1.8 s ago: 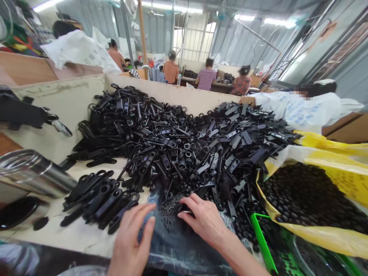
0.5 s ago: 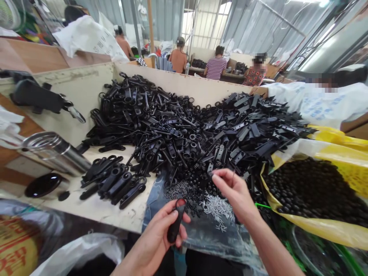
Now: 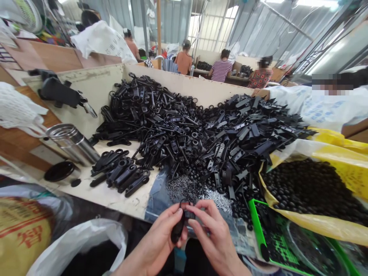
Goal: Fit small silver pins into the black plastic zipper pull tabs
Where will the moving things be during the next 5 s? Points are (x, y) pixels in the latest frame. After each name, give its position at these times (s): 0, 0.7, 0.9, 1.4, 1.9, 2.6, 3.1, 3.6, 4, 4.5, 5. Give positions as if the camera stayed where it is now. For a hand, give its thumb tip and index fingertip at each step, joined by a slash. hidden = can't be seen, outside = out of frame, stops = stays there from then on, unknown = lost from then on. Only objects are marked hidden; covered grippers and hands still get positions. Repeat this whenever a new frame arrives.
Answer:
black plastic pull tab with ring end: (179, 222) (185, 235) (185, 236) (187, 237) (189, 232) (172, 231) (157, 230) (177, 205) (162, 208) (165, 208) (168, 209)
thin metal pick tool: hidden (221, 255) (221, 259) (216, 272) (211, 224) hidden hidden hidden (186, 209) (204, 204) (209, 213)
left hand: (186, 208)/(190, 206) (192, 236)/(190, 218) (192, 235)/(193, 223) (191, 242)/(196, 234) (186, 235)/(196, 228) (180, 238)/(180, 234) (167, 233)/(165, 221) (174, 206)/(179, 208) (175, 204)/(172, 213) (178, 204)/(175, 213) (180, 205)/(178, 215)
right hand: (194, 218)/(186, 208) (199, 226)/(193, 225) (200, 231)/(194, 228) (201, 238)/(189, 234) (190, 230)/(186, 220) (182, 221)/(176, 216) (187, 230)/(180, 224) (191, 204)/(188, 208) (189, 203)/(187, 207) (180, 205)/(178, 207) (183, 210)/(181, 212)

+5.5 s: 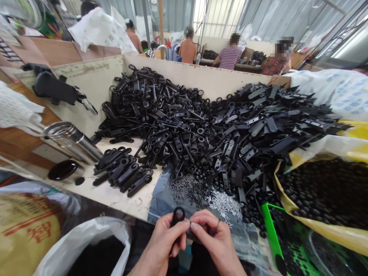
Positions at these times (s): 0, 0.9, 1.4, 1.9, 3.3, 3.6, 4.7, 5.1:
black plastic pull tab with ring end: (177, 219) (181, 225) (182, 223) (177, 219) (182, 222) (163, 203) (186, 223) (180, 212)
thin metal pick tool: hidden hidden hidden hidden hidden (233, 180) (189, 249) (182, 239)
left hand: (191, 217)/(188, 228) (188, 237)/(188, 226) (187, 226)/(189, 228) (182, 216)/(184, 220) (183, 229)/(180, 218) (171, 201)/(166, 198) (185, 210)/(189, 208) (186, 211)/(185, 210)
right hand: (192, 223)/(190, 227) (191, 226)/(187, 225) (193, 228)/(186, 227) (204, 235)/(191, 228) (188, 254)/(190, 241) (232, 185)/(231, 184) (198, 232)/(188, 231) (191, 235)/(182, 228)

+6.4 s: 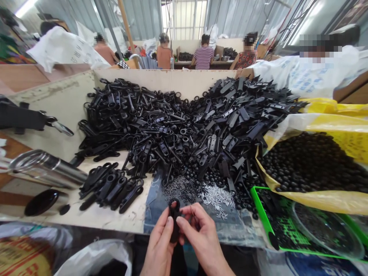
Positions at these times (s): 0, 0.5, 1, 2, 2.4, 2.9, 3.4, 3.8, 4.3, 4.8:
black plastic pull tab with ring end: (174, 220) (176, 223) (174, 225) (184, 228) (187, 217) (190, 217) (187, 214) (185, 216) (182, 218) (181, 218)
left hand: (172, 215)/(173, 205) (172, 217)/(174, 205) (172, 223)/(170, 210) (179, 236)/(169, 207) (179, 226)/(180, 209) (183, 229)/(188, 223) (182, 229)/(184, 211) (177, 240)/(175, 222) (179, 232)/(182, 217) (175, 231)/(178, 217)
right hand: (178, 217)/(179, 218) (176, 216)/(183, 222) (174, 219)/(182, 226) (176, 233)/(182, 239) (184, 221)/(185, 222) (181, 224)/(182, 222) (181, 222)/(176, 219) (178, 226)/(178, 229) (176, 226)/(170, 220) (174, 225)/(168, 221)

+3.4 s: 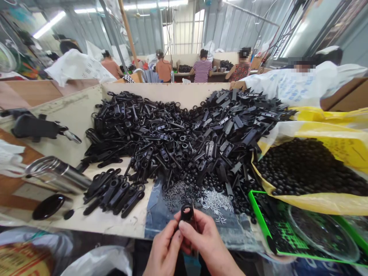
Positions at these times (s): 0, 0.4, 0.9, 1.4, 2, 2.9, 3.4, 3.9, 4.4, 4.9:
black plastic pull tab with ring end: (186, 217) (184, 220) (181, 221) (181, 222) (181, 220) (108, 216) (120, 195) (120, 195) hidden hidden
black plastic pull tab with ring end: hidden hidden hidden hidden hidden hidden (168, 167) (171, 181) (174, 200) (175, 222)
thin metal pick tool: (194, 214) hidden hidden hidden hidden hidden (165, 162) (189, 206) (207, 158) hidden
left hand: (181, 230)/(183, 214) (176, 242)/(175, 226) (178, 233)/(181, 221) (175, 233)/(178, 221) (176, 231)/(180, 224) (120, 206)/(122, 193) (117, 196)/(119, 186) (187, 202)/(190, 196) (175, 188)/(181, 185) (178, 209)/(184, 208)
right hand: (180, 222)/(176, 222) (177, 226)/(177, 231) (175, 227)/(169, 223) (173, 226)/(168, 225) (172, 221)/(171, 229) (149, 205)/(150, 202) (169, 166)/(170, 168) (190, 205)/(192, 205) (211, 159)/(206, 159) (188, 210)/(180, 208)

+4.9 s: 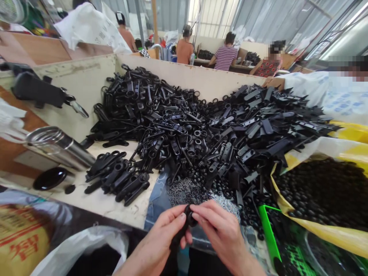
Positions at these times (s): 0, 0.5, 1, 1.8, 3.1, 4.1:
black plastic pull tab with ring end: (182, 225) (180, 244) (186, 238) (182, 229) (171, 256) (180, 205)
left hand: (188, 213)/(190, 209) (187, 229)/(191, 225) (199, 238)/(201, 228) (180, 237)/(186, 215) (183, 247)/(184, 237) (175, 207)/(180, 206)
right hand: (197, 215)/(188, 211) (201, 227)/(188, 226) (204, 232)/(191, 229) (190, 225)/(186, 214) (182, 237)/(173, 229) (197, 209)/(193, 214)

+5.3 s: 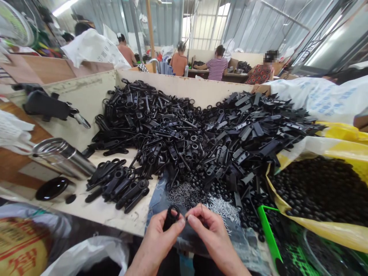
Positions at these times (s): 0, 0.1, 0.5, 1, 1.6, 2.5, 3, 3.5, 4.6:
black plastic pull tab with ring end: (171, 219) (172, 218) (174, 216) (180, 219) (178, 234) (172, 230) (175, 229) (175, 229) (161, 213)
thin metal pick tool: (202, 209) (202, 209) (204, 211) (211, 217) hidden hidden hidden hidden hidden
left hand: (188, 215)/(182, 221) (189, 214)/(182, 221) (188, 216)/(182, 223) (192, 217)/(186, 226) (184, 251)/(180, 222) (179, 225)/(182, 231) (180, 226)/(181, 230) (180, 229)/(179, 235) (171, 222)/(166, 213)
right hand: (190, 214)/(186, 223) (189, 215)/(186, 223) (190, 216)/(188, 222) (195, 224)/(193, 225) (187, 231)/(183, 230) (198, 239)/(186, 223) (193, 242)/(181, 237) (194, 243)/(181, 238) (216, 271)/(204, 245)

